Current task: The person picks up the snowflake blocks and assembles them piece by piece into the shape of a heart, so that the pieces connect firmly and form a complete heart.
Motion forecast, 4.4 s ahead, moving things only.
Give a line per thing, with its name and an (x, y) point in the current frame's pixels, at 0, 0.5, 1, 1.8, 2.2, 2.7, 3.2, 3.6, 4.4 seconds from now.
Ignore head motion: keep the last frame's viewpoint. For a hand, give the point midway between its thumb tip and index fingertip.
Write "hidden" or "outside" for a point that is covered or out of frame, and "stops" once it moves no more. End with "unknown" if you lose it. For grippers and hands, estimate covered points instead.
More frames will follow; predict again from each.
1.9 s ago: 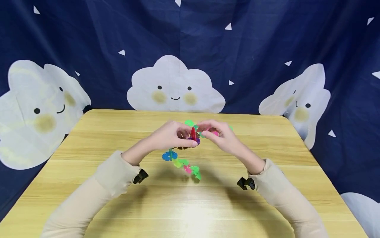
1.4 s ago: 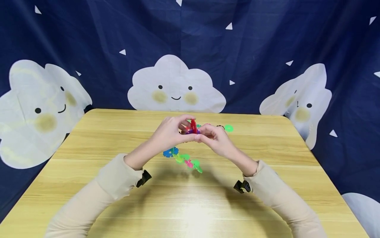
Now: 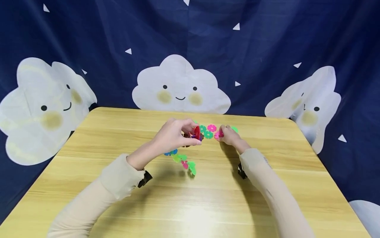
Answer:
pink snowflake block: (218, 135) (216, 121) (209, 124) (204, 128) (203, 123) (201, 125) (202, 121) (205, 121) (204, 119)
right hand: (218, 136) (215, 120) (209, 122) (205, 124) (204, 121) (203, 121) (200, 118) (204, 117) (204, 115)

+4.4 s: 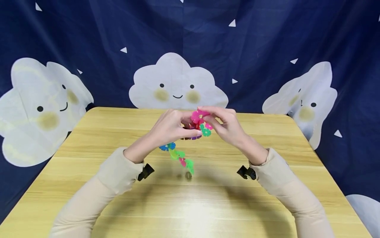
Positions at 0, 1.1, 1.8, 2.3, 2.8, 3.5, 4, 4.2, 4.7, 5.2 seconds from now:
multicolored snowflake block chain: (170, 147) (189, 141) (183, 140) (182, 141) (181, 143) (181, 138) (181, 141) stops
pink snowflake block: (200, 118) (201, 119) (189, 118) (188, 120) (190, 123) (187, 119) (192, 120) stops
teal snowflake block: (206, 132) (206, 132) (206, 132) (206, 132) (209, 136) (209, 118) (207, 120) (205, 120) (204, 119) (202, 118)
left hand: (198, 132) (199, 113) (190, 114) (190, 117) (191, 119) (190, 115) (195, 117) stops
right hand: (200, 114) (205, 116) (212, 123) (207, 138) (207, 138) (205, 118) (207, 120) (207, 121) (206, 123) (203, 121)

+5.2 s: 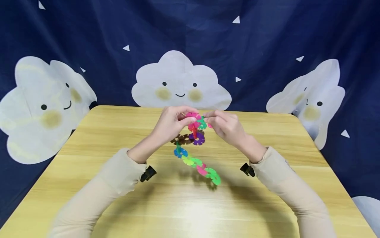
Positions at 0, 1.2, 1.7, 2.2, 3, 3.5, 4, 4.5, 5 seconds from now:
multicolored snowflake block chain: (182, 141) (189, 146) (188, 148) (184, 146) (180, 141) (178, 141) (174, 136) (172, 134) (171, 133)
pink snowflake block: (194, 120) (200, 123) (196, 129) (190, 122) (185, 120) (186, 119) (191, 114) stops
teal snowflake block: (204, 119) (213, 120) (206, 122) (200, 121) (196, 120) (197, 119) (202, 118) stops
left hand: (197, 117) (204, 118) (201, 119) (206, 121) (201, 120) (201, 119) stops
right hand: (205, 121) (215, 119) (209, 121) (203, 120) (210, 111) (222, 130) (223, 133) stops

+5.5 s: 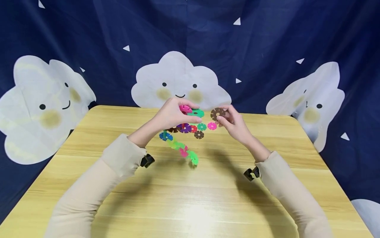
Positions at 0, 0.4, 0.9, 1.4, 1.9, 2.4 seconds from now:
multicolored snowflake block chain: (172, 132) (172, 133) (174, 132) (168, 129) (170, 121) (171, 110)
pink snowflake block: (186, 109) (186, 112) (188, 107) (189, 104) (192, 98) (198, 95)
teal snowflake block: (198, 114) (198, 115) (200, 112) (198, 110) (206, 105) (208, 104)
brown snowflake block: (218, 114) (212, 117) (212, 114) (210, 111) (215, 107) (216, 108)
left hand: (200, 115) (201, 117) (204, 114) (204, 113) (204, 99) (203, 97)
right hand: (217, 115) (211, 114) (210, 112) (207, 108) (214, 105) (215, 107)

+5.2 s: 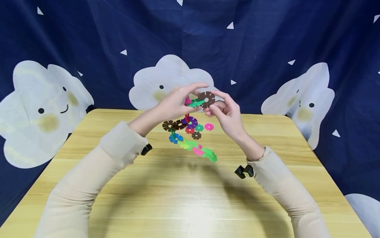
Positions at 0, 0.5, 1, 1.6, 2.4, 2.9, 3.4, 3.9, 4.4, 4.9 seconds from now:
multicolored snowflake block chain: (175, 127) (168, 128) (160, 126) (158, 127) (159, 133) (164, 137) (170, 141) (178, 136) (175, 145) (175, 144)
pink snowflake block: (188, 102) (181, 101) (175, 99) (171, 99) (171, 104) (172, 110) (174, 116) (175, 121) (176, 126) (176, 127)
teal snowflake block: (197, 103) (190, 102) (183, 101) (178, 101) (178, 105) (182, 108) (185, 110) (182, 117) (184, 117) (184, 120)
brown snowflake block: (206, 100) (198, 99) (191, 98) (186, 96) (186, 101) (190, 103) (193, 105) (192, 110) (192, 113) (194, 114)
pink snowflake block: (209, 127) (209, 127) (209, 127) (209, 132) (208, 109) (201, 108) (200, 108) (198, 113) (200, 113) (201, 115)
left hand: (205, 98) (199, 98) (192, 96) (187, 96) (188, 101) (192, 102) (195, 104) (193, 105) (194, 108) (195, 109)
right hand: (210, 99) (210, 104) (208, 132) (210, 134) (208, 110) (205, 108) (204, 110) (203, 114) (204, 118) (205, 119)

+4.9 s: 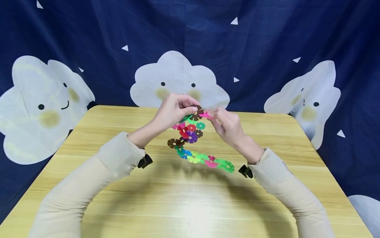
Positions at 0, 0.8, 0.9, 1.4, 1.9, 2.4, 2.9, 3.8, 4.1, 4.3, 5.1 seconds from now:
multicolored snowflake block chain: (177, 143) (177, 145) (178, 146) (178, 148) (183, 151) (184, 151) (184, 151) (182, 124) (177, 114) (175, 113) (173, 108)
pink snowflake block: (178, 126) (176, 123) (176, 123) (175, 126) (177, 130) (179, 129) (180, 130) (191, 101) (197, 95) stops
teal snowflake block: (186, 118) (186, 116) (186, 116) (184, 116) (185, 121) (188, 120) (187, 122) (203, 99) (208, 98) (210, 99) (210, 101)
brown snowflake block: (196, 113) (195, 110) (194, 110) (190, 111) (192, 115) (194, 114) (194, 117) (213, 96) (217, 98) (217, 101) (216, 104)
pink snowflake block: (206, 116) (204, 112) (204, 112) (202, 112) (203, 113) (205, 113) (206, 113) (224, 102) (223, 107) (221, 110) (218, 114)
left hand: (198, 108) (196, 105) (195, 105) (191, 106) (192, 109) (195, 108) (201, 107) (195, 99) (198, 92) stops
right hand: (208, 118) (204, 113) (202, 112) (203, 113) (205, 115) (207, 114) (208, 115) (225, 104) (224, 111) (221, 113) (215, 116)

